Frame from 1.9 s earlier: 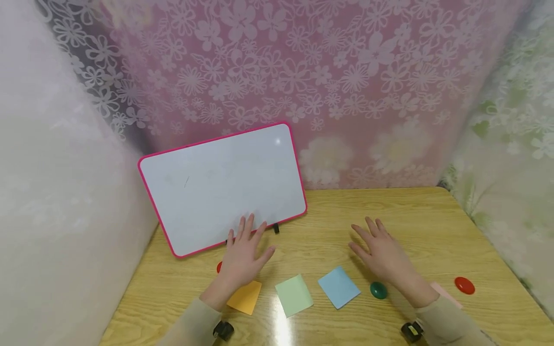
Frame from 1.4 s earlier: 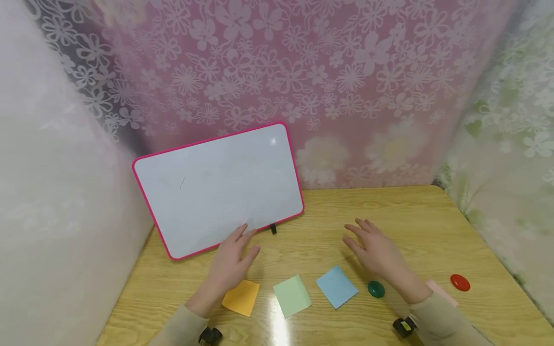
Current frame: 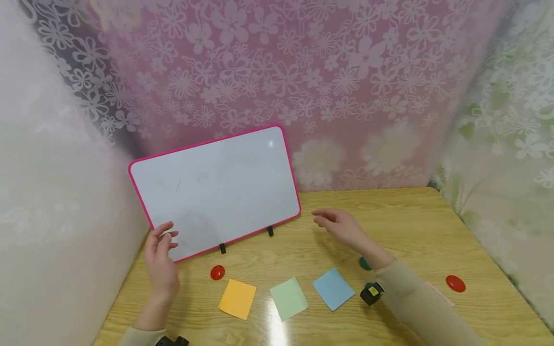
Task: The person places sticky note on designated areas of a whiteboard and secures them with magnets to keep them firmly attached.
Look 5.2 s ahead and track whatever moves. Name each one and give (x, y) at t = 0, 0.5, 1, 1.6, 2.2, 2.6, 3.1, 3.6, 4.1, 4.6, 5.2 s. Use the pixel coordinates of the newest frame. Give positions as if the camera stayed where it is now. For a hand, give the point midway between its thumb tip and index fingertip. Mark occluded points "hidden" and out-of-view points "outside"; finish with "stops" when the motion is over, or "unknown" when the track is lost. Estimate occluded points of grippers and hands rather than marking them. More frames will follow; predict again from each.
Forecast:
pink-framed whiteboard: (219, 193) (219, 193) (219, 193) (219, 193) (219, 192) (220, 192) (223, 193) (229, 191) (239, 192) (242, 193) (246, 193)
left hand: (175, 228) (151, 229) (152, 227) (159, 226) (163, 230) (163, 230) (165, 229) (172, 226) (181, 225) (184, 226) (188, 226)
right hand: (319, 216) (315, 206) (312, 189) (304, 181) (300, 181) (300, 181) (303, 183) (309, 187) (319, 189) (323, 190) (326, 190)

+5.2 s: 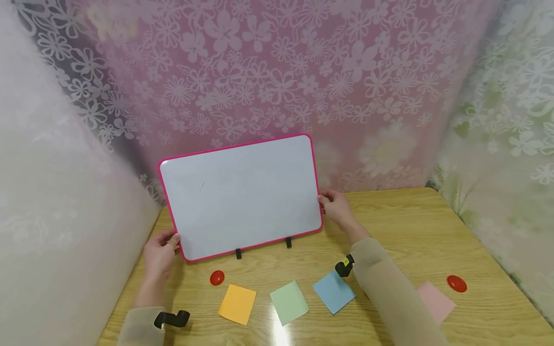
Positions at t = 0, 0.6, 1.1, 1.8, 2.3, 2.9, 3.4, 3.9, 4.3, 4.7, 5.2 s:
pink-framed whiteboard: (243, 198) (248, 199) (253, 197) (263, 195) (274, 193) (287, 190) stops
left hand: (185, 232) (190, 232) (194, 229) (204, 224) (214, 219) (225, 215) (228, 214) (228, 214) (228, 214) (228, 217) (225, 222)
right hand: (324, 195) (329, 197) (333, 197) (343, 198) (353, 199) (365, 198) (368, 198) (368, 199) (367, 199) (371, 205) (374, 213)

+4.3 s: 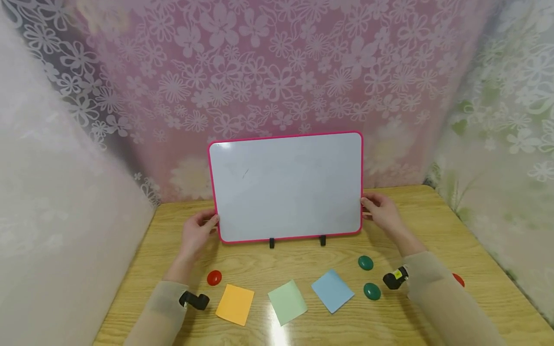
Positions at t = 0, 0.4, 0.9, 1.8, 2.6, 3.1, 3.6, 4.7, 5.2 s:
left hand: (225, 213) (225, 216) (222, 221) (225, 239) (242, 267) (246, 281) (246, 287) (242, 290) (240, 291)
right hand: (365, 197) (369, 203) (372, 212) (392, 232) (413, 249) (431, 264) (447, 277) (455, 280) (455, 279)

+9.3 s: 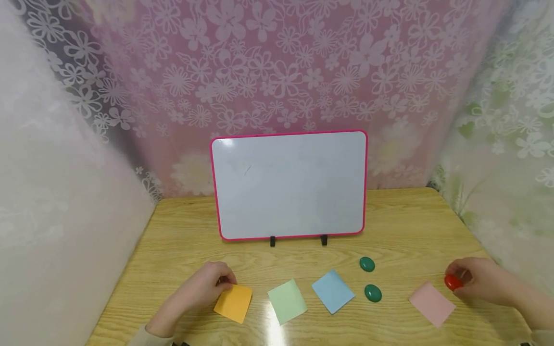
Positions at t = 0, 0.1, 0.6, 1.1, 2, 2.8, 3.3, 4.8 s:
orange sticky note: (234, 302) (234, 302) (236, 302) (238, 297) (238, 290) (240, 284) (243, 280) (248, 256)
round red magnet: (454, 282) (453, 282) (454, 281) (446, 275) (427, 261) (407, 252) (395, 250) (353, 240)
left hand: (239, 285) (239, 285) (241, 285) (241, 282) (241, 275) (241, 271) (243, 267) (246, 246)
right hand: (454, 283) (453, 283) (452, 282) (446, 275) (426, 264) (407, 253) (396, 252) (356, 243)

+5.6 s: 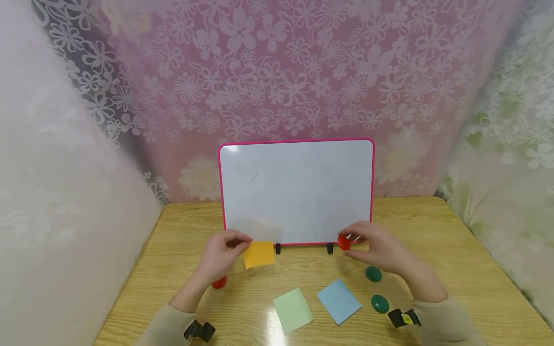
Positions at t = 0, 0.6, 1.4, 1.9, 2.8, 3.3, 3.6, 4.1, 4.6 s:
orange sticky note: (259, 254) (258, 253) (258, 246) (258, 234) (256, 217) (254, 210) (255, 206) (256, 198) (257, 193)
round red magnet: (344, 242) (324, 253) (314, 248) (308, 233) (297, 215) (291, 206) (282, 200) (276, 194) (273, 188)
left hand: (257, 244) (257, 242) (256, 236) (256, 222) (255, 206) (255, 198) (256, 194) (256, 186) (256, 182)
right hand: (347, 246) (328, 257) (317, 251) (311, 238) (300, 218) (294, 210) (287, 204) (280, 197) (277, 189)

